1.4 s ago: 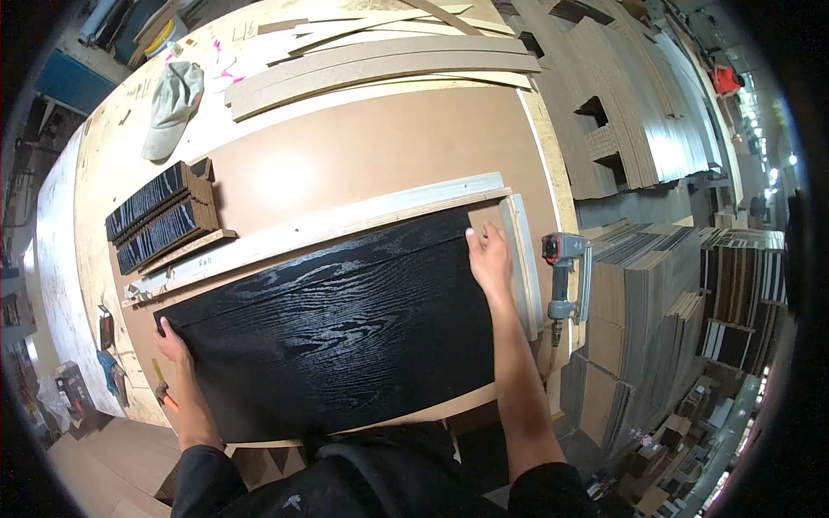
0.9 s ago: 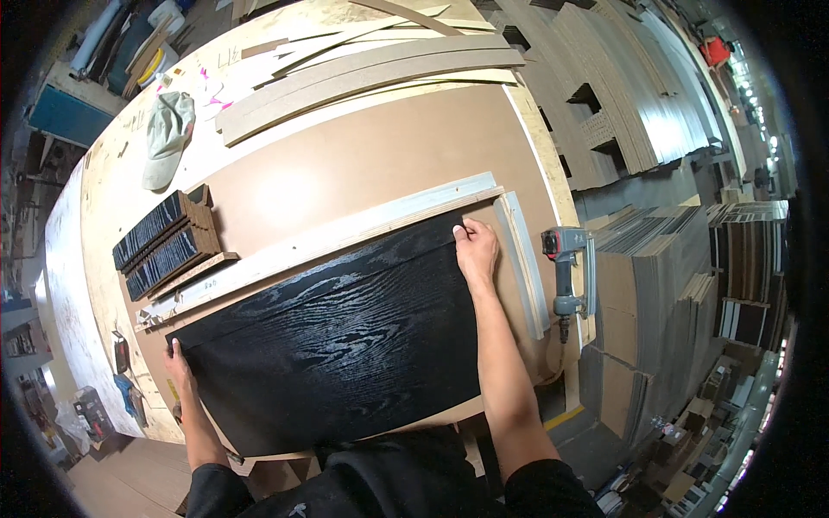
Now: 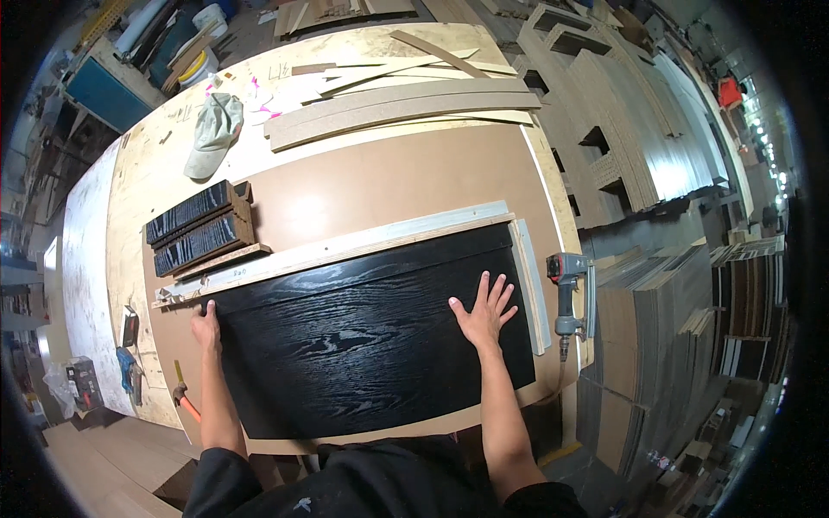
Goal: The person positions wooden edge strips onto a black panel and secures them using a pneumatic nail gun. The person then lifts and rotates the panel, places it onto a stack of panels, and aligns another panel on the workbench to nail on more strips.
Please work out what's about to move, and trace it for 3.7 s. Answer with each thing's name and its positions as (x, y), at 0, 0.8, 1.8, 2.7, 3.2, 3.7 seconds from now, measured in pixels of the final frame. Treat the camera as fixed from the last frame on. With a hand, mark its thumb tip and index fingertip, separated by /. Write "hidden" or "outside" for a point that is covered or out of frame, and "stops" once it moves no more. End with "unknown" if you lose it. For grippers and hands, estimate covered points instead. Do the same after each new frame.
large black wood-grain panel: (365, 337) (348, 347) stops
short black edge strip: (196, 242) (209, 242) (237, 349) (247, 351) (256, 351) (249, 347)
gray pneumatic nail gun: (570, 291) (570, 291) (570, 291) (539, 333) (514, 362) (412, 345)
left hand: (210, 301)/(200, 307) (209, 253)/(187, 233) (244, 346)/(223, 346) (260, 348)/(237, 348) (263, 351)/(241, 345) (253, 353)/(229, 348)
right hand: (451, 303)/(488, 274) (478, 292)/(509, 262) (513, 283)/(532, 265) (521, 306)/(533, 288) (488, 380)/(499, 353) (396, 367)/(399, 339)

